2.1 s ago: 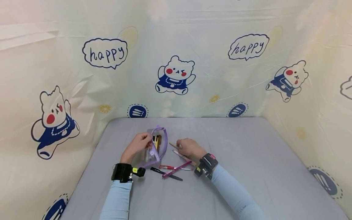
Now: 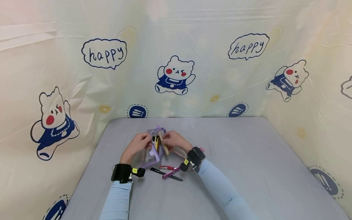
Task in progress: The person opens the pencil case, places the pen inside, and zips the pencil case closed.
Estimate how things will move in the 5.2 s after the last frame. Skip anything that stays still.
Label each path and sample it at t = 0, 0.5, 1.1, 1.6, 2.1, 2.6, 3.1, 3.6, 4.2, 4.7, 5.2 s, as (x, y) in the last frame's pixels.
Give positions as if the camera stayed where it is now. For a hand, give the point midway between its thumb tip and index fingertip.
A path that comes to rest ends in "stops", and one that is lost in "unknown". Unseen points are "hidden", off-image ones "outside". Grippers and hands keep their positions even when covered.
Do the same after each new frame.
wooden ruler: (164, 145) (157, 147) (158, 146) hidden hidden hidden hidden hidden hidden hidden hidden
pale pink pen: (182, 156) (182, 156) (182, 156) (182, 156) (182, 156) (182, 156) (183, 157) (183, 157) (183, 155) (182, 151) (180, 148)
right hand: (157, 142) (151, 141) (153, 139) (157, 141) (163, 146) (169, 151) (173, 155) (173, 155) (173, 153) (173, 147) (170, 143)

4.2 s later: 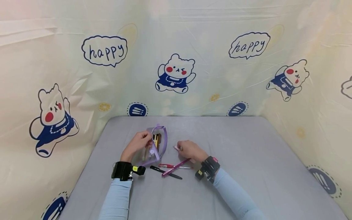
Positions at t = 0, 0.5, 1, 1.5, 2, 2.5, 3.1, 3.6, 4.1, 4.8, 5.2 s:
pale pink pen: (183, 154) (182, 150) (180, 147) (176, 144) (171, 143) (163, 142) (158, 142) hidden hidden hidden hidden
right hand: (173, 152) (172, 145) (170, 141) (168, 139) (162, 137) (156, 136) (153, 135) (155, 136) (157, 140) (165, 147) (167, 150)

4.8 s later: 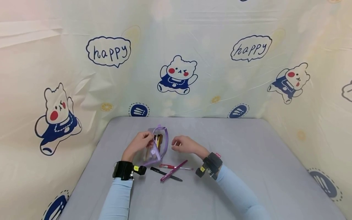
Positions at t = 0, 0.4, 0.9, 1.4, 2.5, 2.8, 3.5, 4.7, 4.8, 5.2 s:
magenta pen: (174, 171) (174, 171) (174, 171) (174, 171) (174, 170) (176, 166) (179, 158) (172, 145) (171, 144) (167, 144)
right hand: (167, 148) (168, 151) (168, 160) (168, 168) (168, 171) (170, 168) (172, 160) (166, 147) (165, 146) (160, 144)

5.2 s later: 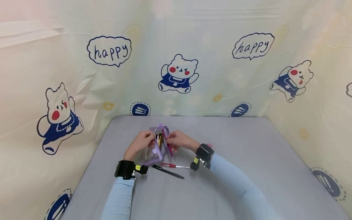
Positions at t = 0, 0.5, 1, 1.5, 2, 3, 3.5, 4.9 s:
magenta pen: (168, 143) (165, 140) (160, 141) hidden hidden hidden hidden hidden
right hand: (161, 143) (159, 140) (156, 138) (159, 136) (162, 138) (167, 148) (168, 162) (169, 169)

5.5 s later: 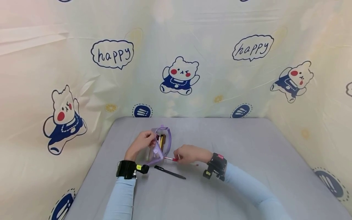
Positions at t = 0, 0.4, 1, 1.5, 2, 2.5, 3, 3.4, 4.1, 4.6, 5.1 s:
red and clear pen: (182, 161) (185, 155) (182, 148) (176, 144) (169, 142) (161, 142) hidden hidden hidden hidden hidden
right hand: (172, 162) (176, 155) (174, 145) (168, 141) (162, 139) (157, 139) (162, 137) (163, 139) (165, 145) (166, 153) (164, 162)

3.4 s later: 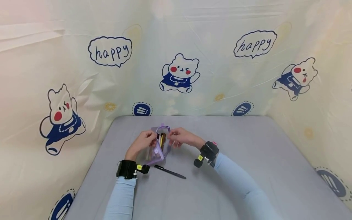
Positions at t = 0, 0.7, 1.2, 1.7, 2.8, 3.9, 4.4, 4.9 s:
black pen: (171, 172) (171, 172) (171, 172) (171, 172) (170, 172) (176, 169) (183, 163) (183, 155)
right hand: (163, 138) (165, 145) (166, 152) (164, 161) (162, 174) (169, 170) (175, 164) (176, 155)

